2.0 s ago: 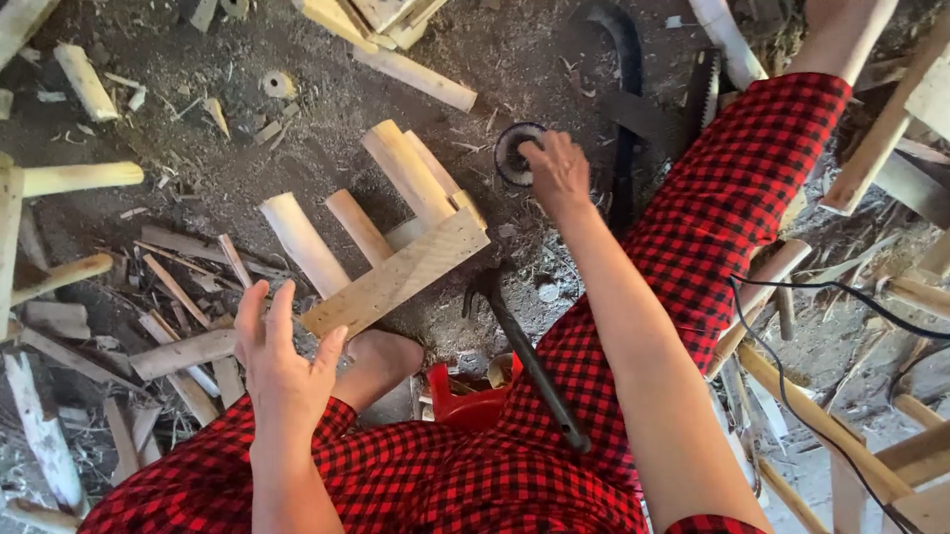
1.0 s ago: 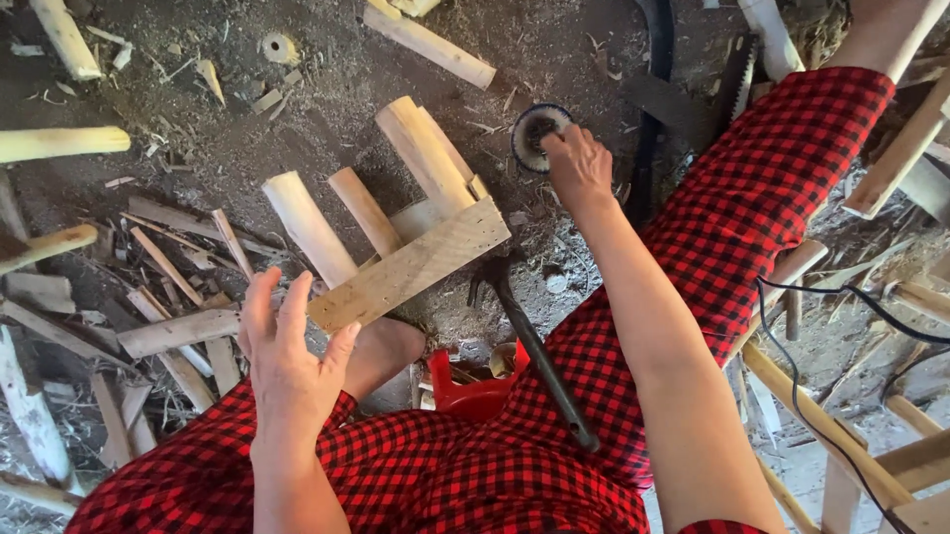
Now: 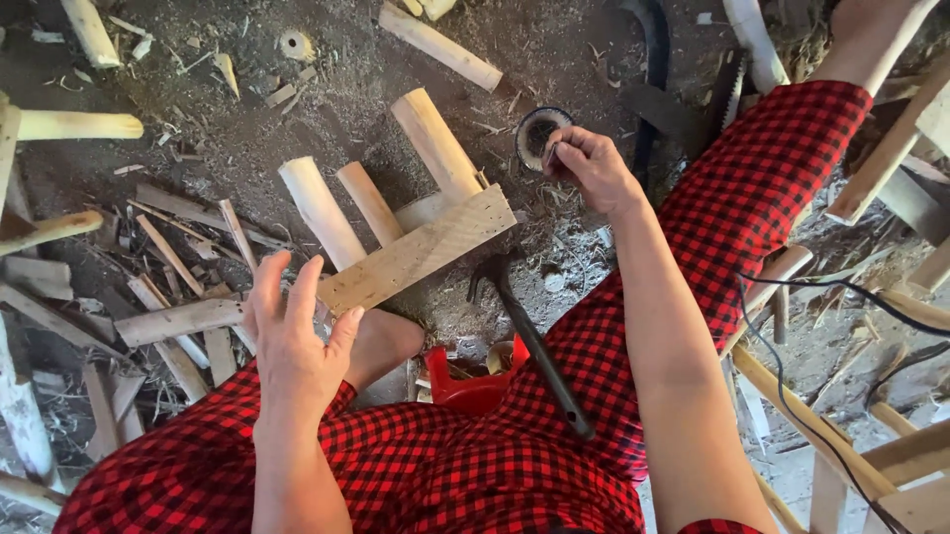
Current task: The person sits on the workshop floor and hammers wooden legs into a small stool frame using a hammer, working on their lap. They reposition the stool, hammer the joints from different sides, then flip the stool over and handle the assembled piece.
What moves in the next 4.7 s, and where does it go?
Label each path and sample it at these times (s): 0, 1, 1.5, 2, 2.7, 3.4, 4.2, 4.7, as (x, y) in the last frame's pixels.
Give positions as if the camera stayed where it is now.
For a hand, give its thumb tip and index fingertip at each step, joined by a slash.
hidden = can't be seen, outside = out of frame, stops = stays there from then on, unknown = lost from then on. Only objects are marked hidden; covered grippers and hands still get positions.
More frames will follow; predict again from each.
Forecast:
claw hammer with black handle: (527, 334) (527, 334) (527, 334) (525, 327) (523, 320) (532, 421) (418, 398) (434, 373)
left hand: (361, 306)/(321, 259) (370, 305)/(330, 260) (371, 306)/(330, 261) (450, 375)/(452, 343) (253, 383)/(250, 370) (335, 327)/(301, 292) (348, 315)/(345, 312) (349, 315)/(344, 313)
right hand: (558, 144)/(550, 141) (552, 154)/(548, 146) (556, 135)/(553, 144) (473, 349)/(466, 325) (487, 299)/(493, 277) (483, 436)/(472, 393) (364, 425)/(351, 360) (377, 399)/(382, 332)

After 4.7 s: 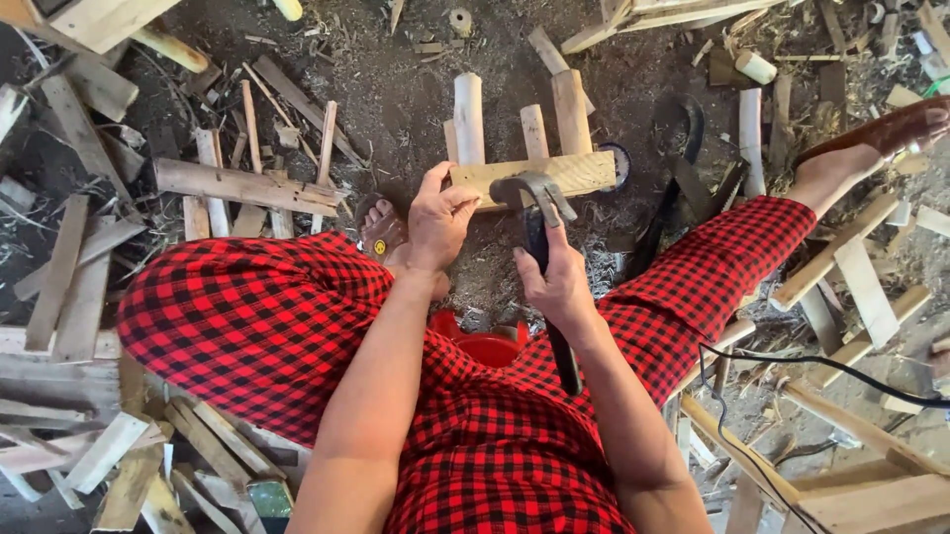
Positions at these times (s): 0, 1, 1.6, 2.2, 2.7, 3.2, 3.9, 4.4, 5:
claw hammer with black handle: (542, 264) (543, 261) (524, 259) (539, 258) (543, 266) (548, 256) (549, 260) (540, 255) (547, 252)
left hand: (480, 202)/(480, 197) (456, 181)/(440, 147) (472, 190)/(466, 163) (470, 190)/(461, 147) (484, 202)/(482, 186) (488, 212)/(487, 196) (471, 192)/(461, 159) (461, 167)/(462, 145) (466, 199)/(475, 165)

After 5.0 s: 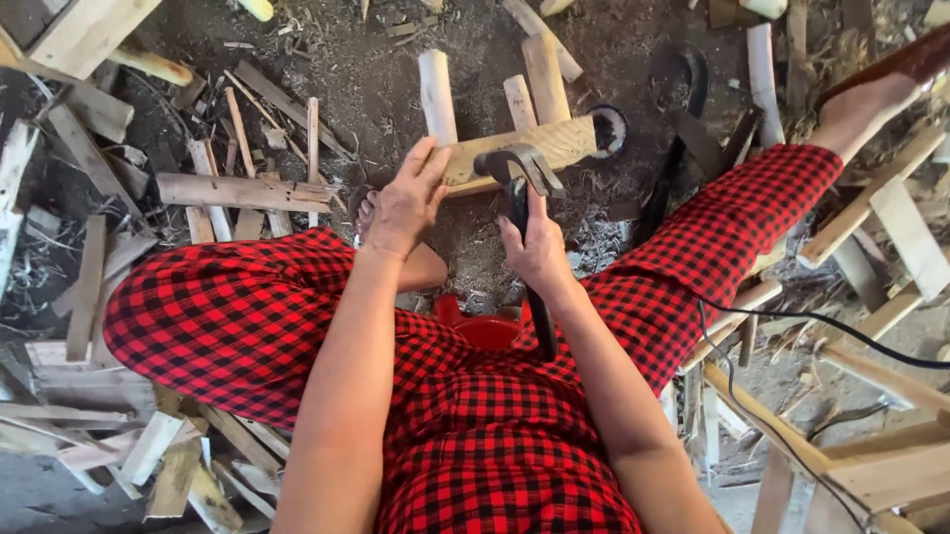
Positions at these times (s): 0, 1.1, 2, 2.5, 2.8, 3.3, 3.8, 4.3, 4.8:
claw hammer with black handle: (524, 230) (525, 232) (529, 234) (499, 230) (515, 224) (523, 235) stops
left hand: (444, 185)/(448, 150) (450, 192)/(462, 181) (440, 180)/(432, 153) (443, 178)/(438, 156) (438, 176)/(436, 152) (440, 184)/(431, 145) (447, 184)/(456, 173) (452, 186)/(454, 176) (450, 192)/(434, 139)
right hand: (498, 224)/(525, 175) (505, 223)/(533, 173) (506, 224)/(530, 172) (478, 232)/(490, 182) (490, 226)/(511, 179) (500, 226)/(522, 179) stops

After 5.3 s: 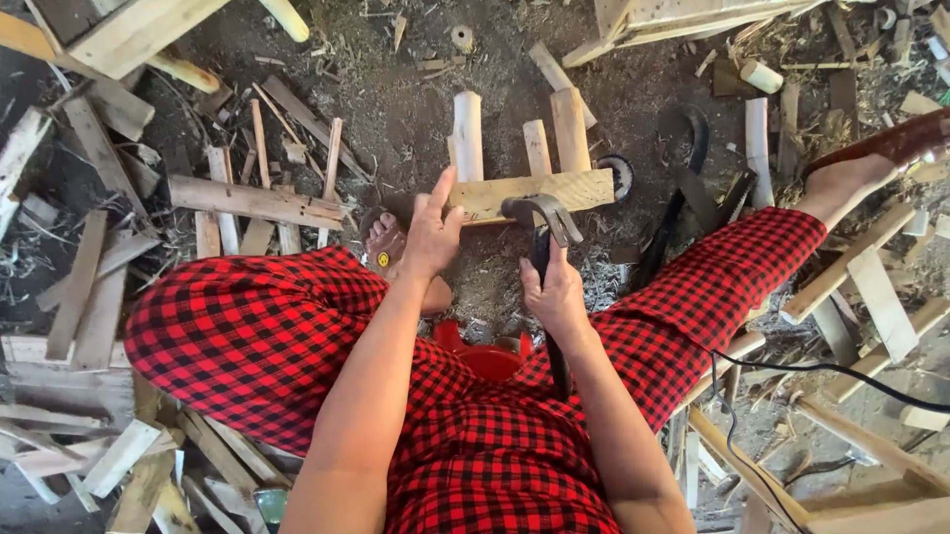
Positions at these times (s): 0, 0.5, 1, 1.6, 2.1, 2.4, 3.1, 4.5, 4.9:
claw hammer with black handle: (543, 276) (537, 270) (530, 263) (526, 265) (523, 266) (548, 250) (545, 275) stops
left hand: (462, 213)/(451, 171) (464, 212)/(462, 177) (463, 210)/(463, 179) (468, 211)/(468, 178) (466, 209)/(466, 178) (465, 209)/(466, 175) (472, 214)/(473, 213) (473, 190)/(461, 171) (468, 194)/(469, 179)
right hand: (522, 264)/(550, 223) (515, 266)/(540, 225) (505, 263)/(531, 212) (501, 260)/(532, 205) (495, 258)/(517, 204) (523, 249)/(554, 202) (528, 264)/(552, 217) (528, 266)/(554, 223) (519, 261)/(545, 204)

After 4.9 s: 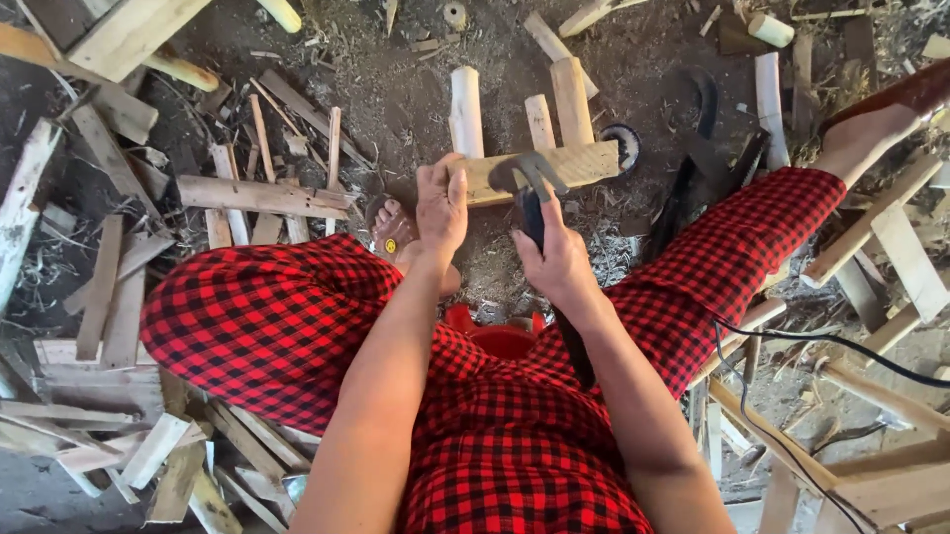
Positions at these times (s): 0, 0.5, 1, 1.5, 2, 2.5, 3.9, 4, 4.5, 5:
claw hammer with black handle: (539, 249) (532, 237) (552, 251) (554, 254) (553, 251) (553, 253) (564, 244) (563, 247) (575, 252) (539, 163)
left hand: (462, 173)/(462, 157) (455, 174)/(460, 165) (460, 176)/(442, 139) (480, 202)/(480, 188) (487, 206)/(477, 154) (457, 160)/(461, 134) (464, 160)/(468, 135) (495, 195)/(497, 172) (449, 147)/(439, 131) (449, 174)/(472, 165)
right hand: (517, 235)/(538, 175) (511, 233)/(530, 169) (525, 243)/(549, 190) (534, 245)/(557, 200) (535, 245)/(557, 200) (533, 244)/(556, 201) (543, 236)/(565, 185) (546, 233)/(566, 184) (546, 235)/(565, 186) (518, 178)/(525, 141)

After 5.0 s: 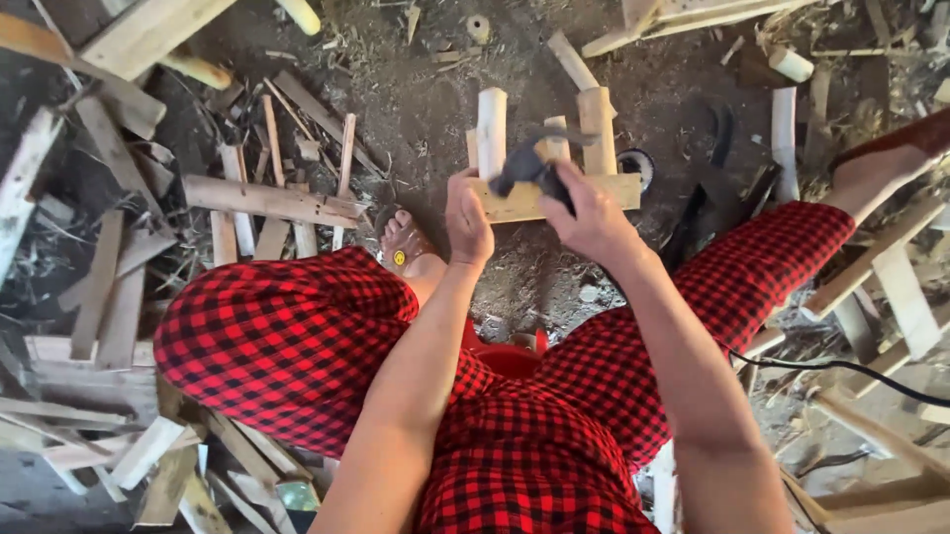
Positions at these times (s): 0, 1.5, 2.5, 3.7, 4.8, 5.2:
claw hammer with black handle: (561, 190) (561, 254) (565, 269) (542, 246) (581, 248) (539, 242)
left hand: (466, 192)/(490, 184) (482, 191)/(475, 166) (490, 237)/(494, 174) (492, 224)/(497, 176) stops
right hand: (539, 204)/(548, 167) (542, 256)/(565, 210) (537, 261)/(559, 216) (529, 257)/(541, 214) (548, 210)/(557, 167) (521, 258)/(523, 214)

